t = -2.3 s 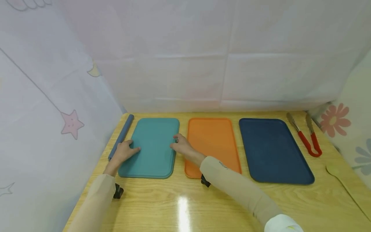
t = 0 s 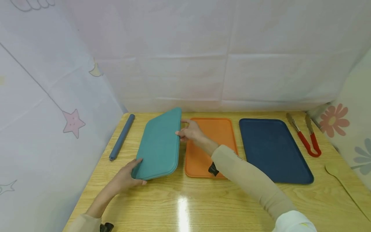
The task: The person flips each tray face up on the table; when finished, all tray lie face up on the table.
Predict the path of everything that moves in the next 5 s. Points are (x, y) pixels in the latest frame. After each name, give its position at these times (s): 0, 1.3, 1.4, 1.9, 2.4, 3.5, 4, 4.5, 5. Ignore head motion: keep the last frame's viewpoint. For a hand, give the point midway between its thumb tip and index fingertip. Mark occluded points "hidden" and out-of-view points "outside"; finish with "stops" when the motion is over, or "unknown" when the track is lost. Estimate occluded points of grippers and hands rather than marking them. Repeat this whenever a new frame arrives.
teal tray: (159, 145) (161, 139) (161, 138) (160, 139) (160, 141) (154, 144) (150, 146) stops
left hand: (140, 170) (145, 169) (146, 168) (148, 163) (146, 159) (132, 153) (115, 153) (117, 143) (118, 136)
right hand: (174, 126) (168, 112) (167, 111) (162, 111) (159, 110) (169, 134) (171, 145) (174, 145) (176, 147)

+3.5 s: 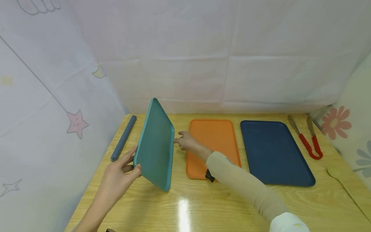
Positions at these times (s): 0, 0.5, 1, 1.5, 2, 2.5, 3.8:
left hand: (134, 154) (118, 153) (119, 144) (121, 137) (123, 139) (127, 143) (129, 144)
right hand: (171, 135) (172, 146) (176, 147) (177, 148) (178, 143) (177, 139) (177, 137)

